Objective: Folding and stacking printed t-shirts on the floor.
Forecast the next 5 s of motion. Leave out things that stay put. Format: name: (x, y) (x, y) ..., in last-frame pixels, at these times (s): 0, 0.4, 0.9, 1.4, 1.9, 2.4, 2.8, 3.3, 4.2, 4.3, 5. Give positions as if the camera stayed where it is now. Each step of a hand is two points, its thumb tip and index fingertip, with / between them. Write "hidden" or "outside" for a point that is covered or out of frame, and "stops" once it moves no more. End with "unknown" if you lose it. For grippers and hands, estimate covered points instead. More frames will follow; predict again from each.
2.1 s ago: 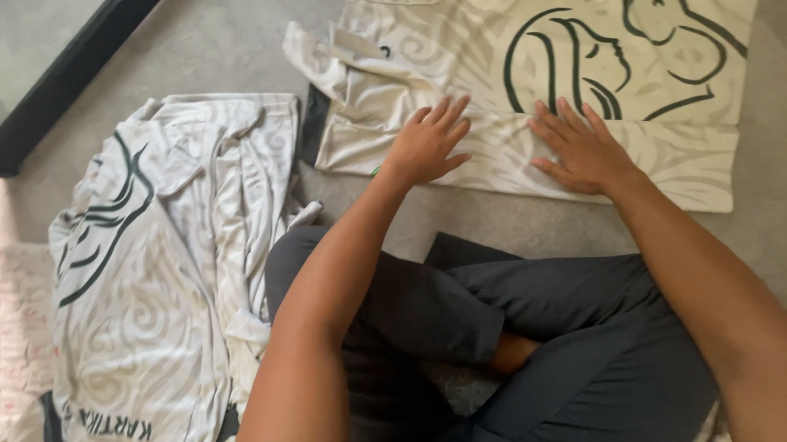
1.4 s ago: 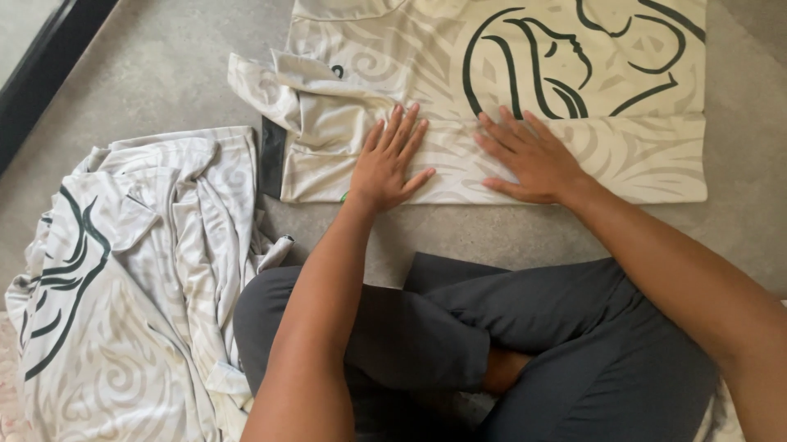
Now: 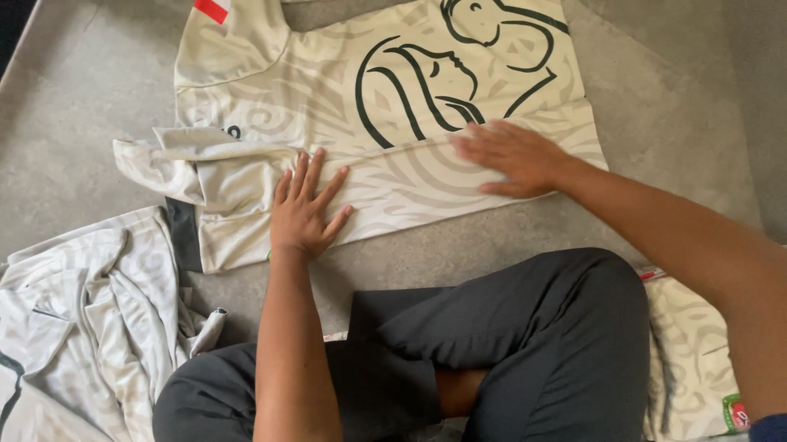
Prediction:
left hand: (352, 209)/(347, 168) (355, 209)/(347, 165) (364, 217)/(346, 163) (360, 218)/(343, 164) (357, 217)/(341, 163) (356, 215)/(340, 160) (356, 212)/(339, 158) (355, 213)/(339, 157) (358, 212)/(342, 156) (361, 214)/(345, 159) (361, 227)/(348, 169)
right hand: (479, 189)/(458, 154) (539, 165)/(531, 120) (536, 161)/(526, 119) (477, 199)/(458, 158) (528, 172)/(525, 128) (506, 187)/(494, 147) (535, 167)/(534, 114) (427, 204)/(401, 163) (489, 172)/(483, 118) (435, 204)/(413, 152) (420, 236)/(395, 186)

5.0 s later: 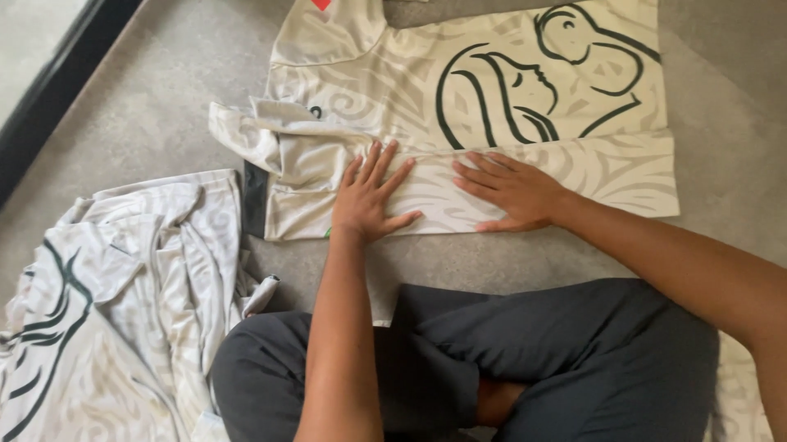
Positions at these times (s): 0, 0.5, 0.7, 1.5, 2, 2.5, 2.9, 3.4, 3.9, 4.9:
cream long-sleeve shirt with mother-and-child print: (457, 123) (442, 114) (438, 115) (457, 122) (462, 127) (465, 130) (474, 133) (472, 134) (467, 137) (467, 126)
left hand: (420, 219)/(413, 160) (410, 207)/(400, 152) (410, 208)/(398, 153) (414, 217)/(410, 162) (401, 213)/(409, 169) (373, 228)/(374, 227) (289, 233)/(270, 224) (278, 227)/(277, 224) (279, 158)/(267, 147) (310, 112)/(300, 111)
right hand: (479, 232)/(458, 181) (612, 188)/(603, 131) (608, 185)/(596, 130) (415, 207)/(411, 160) (417, 208)/(416, 162) (420, 206)/(419, 161) (426, 210)/(425, 165) (429, 208)/(428, 165) (426, 210)/(424, 166) (425, 206)/(422, 159)

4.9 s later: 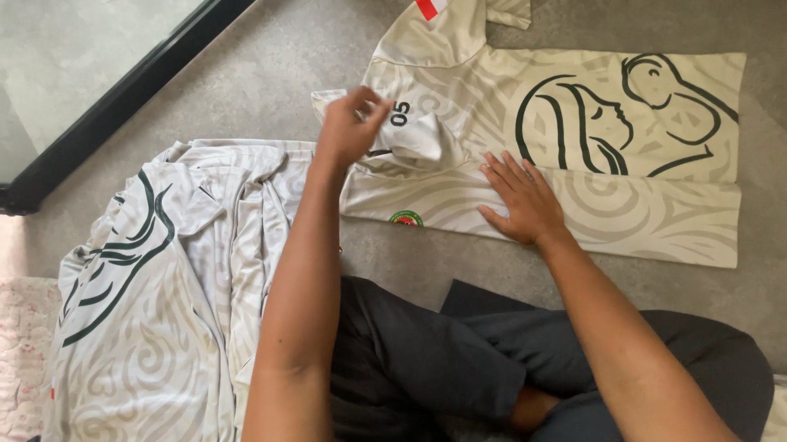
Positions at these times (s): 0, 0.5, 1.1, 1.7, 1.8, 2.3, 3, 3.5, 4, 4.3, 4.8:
left hand: (393, 107)/(382, 105) (347, 118)/(341, 115) (453, 184)/(458, 159) (423, 184)/(418, 147) (423, 185)/(417, 149) (420, 185)/(415, 151) (381, 164)/(374, 142) (383, 153)/(384, 147) (381, 172)/(390, 173) (382, 185)/(387, 177) (350, 204)/(349, 181)
right hand: (478, 212)/(482, 168) (477, 213)/(479, 170) (481, 211)/(505, 200) (476, 217)/(490, 177) (477, 217)/(488, 173) (480, 198)/(504, 182) (589, 185)/(624, 149) (633, 174)/(626, 165) (725, 189)/(714, 181) (740, 175)/(731, 163) (644, 199)/(647, 188)

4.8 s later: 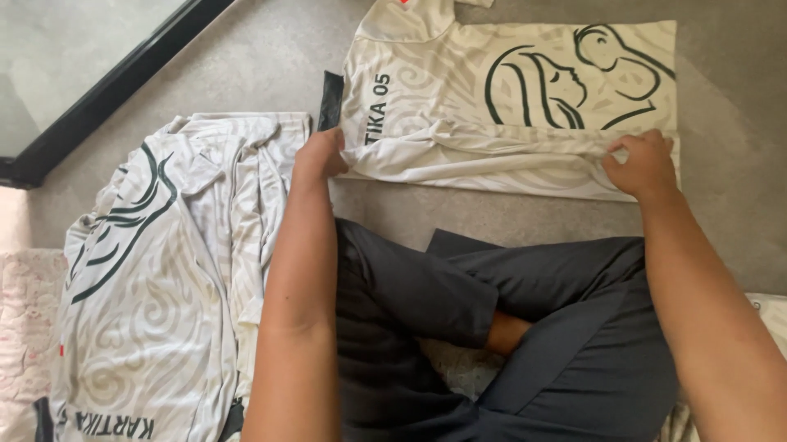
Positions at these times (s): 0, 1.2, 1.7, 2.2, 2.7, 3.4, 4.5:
cream long-sleeve shirt with mother-and-child print: (502, 106) (498, 103) (497, 104) (491, 95) (481, 94) (503, 89) (509, 113)
left hand: (340, 172)/(338, 151) (356, 163)/(355, 153) (358, 161)/(352, 150) (342, 156)/(340, 148) (333, 160)/(335, 152) (352, 151)/(350, 145) (337, 172)/(337, 157)
right hand: (609, 163)/(612, 154) (448, 125)/(445, 110) (514, 118)/(517, 120) (621, 152)/(629, 131) (616, 144)/(626, 128) (676, 138)/(693, 121) (676, 187)/(695, 161)

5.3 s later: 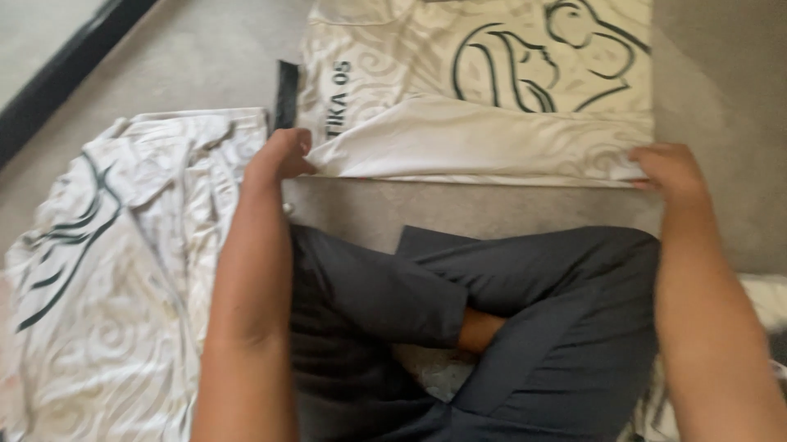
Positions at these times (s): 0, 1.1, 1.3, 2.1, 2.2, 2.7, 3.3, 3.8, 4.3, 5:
cream long-sleeve shirt with mother-and-child print: (473, 88) (458, 84) (461, 85) (481, 106) (482, 107) (469, 103) (474, 89) (476, 92) (473, 93) (484, 124)
left hand: (307, 171)/(304, 155) (308, 181)/(309, 173) (307, 178)/(309, 173) (296, 181)/(296, 171) (295, 178)/(298, 171) (311, 174)/(300, 159) (417, 136)/(418, 117) (431, 136)/(420, 114) (422, 134)/(415, 117) (312, 189)/(302, 182)
right hand: (634, 160)/(634, 160) (642, 151)/(635, 142) (646, 159)/(637, 145) (552, 197)/(553, 190) (546, 202)/(547, 194) (524, 176)/(535, 176) (566, 128)/(566, 117) (608, 141)/(612, 136) (601, 128)/(612, 118) (501, 213)/(512, 207)

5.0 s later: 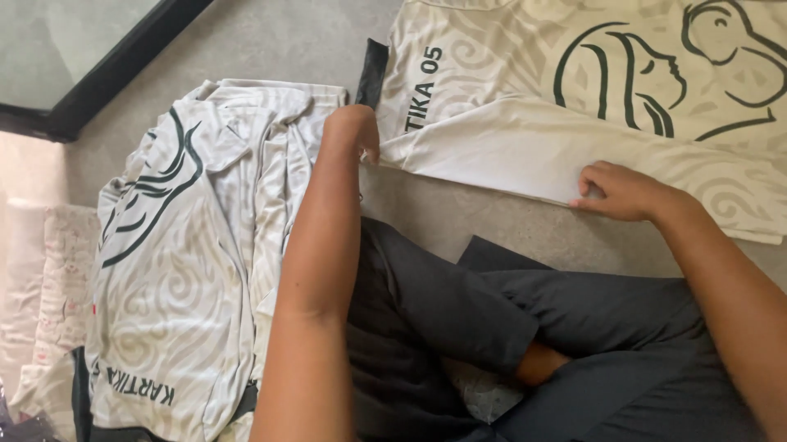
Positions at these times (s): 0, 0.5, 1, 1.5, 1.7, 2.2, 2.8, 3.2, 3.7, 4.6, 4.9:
cream long-sleeve shirt with mother-and-child print: (575, 101) (573, 105) (573, 108) (576, 106) (576, 105) (568, 100) (559, 83) (553, 64) (551, 51) (545, 54) (545, 60)
left hand: (372, 159)/(361, 150) (359, 160)/(359, 146) (356, 163)/(370, 158) (359, 159)/(361, 157) (364, 155)/(364, 156) (361, 156)/(362, 150) (346, 155)/(345, 143) (360, 148)/(355, 140) (420, 171)/(420, 148) (408, 144)/(414, 140) (411, 139)/(415, 138)
right hand: (577, 203)/(590, 197) (576, 183)/(585, 194) (582, 182)/(584, 187) (583, 184)/(587, 189) (582, 183)/(588, 191) (569, 191)/(581, 188) (561, 179)/(576, 173) (548, 160)/(560, 160) (563, 164)/(575, 152) (583, 168)/(585, 162) (585, 170)/(587, 166)

